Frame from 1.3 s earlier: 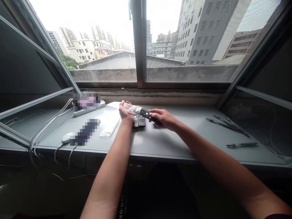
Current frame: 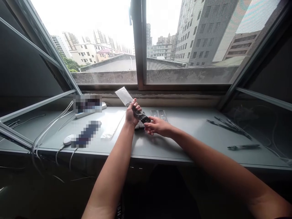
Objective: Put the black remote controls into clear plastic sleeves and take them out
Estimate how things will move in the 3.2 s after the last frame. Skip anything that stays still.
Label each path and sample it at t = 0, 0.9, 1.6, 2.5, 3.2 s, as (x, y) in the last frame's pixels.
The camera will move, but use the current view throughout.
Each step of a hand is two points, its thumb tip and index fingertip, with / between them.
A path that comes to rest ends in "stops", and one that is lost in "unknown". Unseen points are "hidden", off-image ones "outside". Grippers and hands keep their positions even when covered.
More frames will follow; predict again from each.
clear plastic sleeve: (130, 103) (133, 111) (139, 109) (138, 115) (143, 114)
left hand: (135, 100)/(135, 100) (132, 100)/(131, 100) (141, 101)/(141, 101) (134, 103)/(134, 102) (142, 102)/(144, 99)
right hand: (143, 125)/(145, 122) (142, 127)/(143, 127) (144, 122)/(148, 125) (142, 124)/(145, 126) (143, 124)/(141, 131)

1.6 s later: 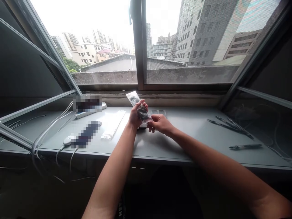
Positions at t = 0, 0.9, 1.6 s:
clear plastic sleeve: (139, 109) (138, 115) (143, 114)
left hand: (141, 101)/(141, 101) (134, 103)/(134, 102) (142, 102)/(144, 99)
right hand: (145, 122)/(148, 125) (143, 124)/(146, 126) (143, 124)/(141, 131)

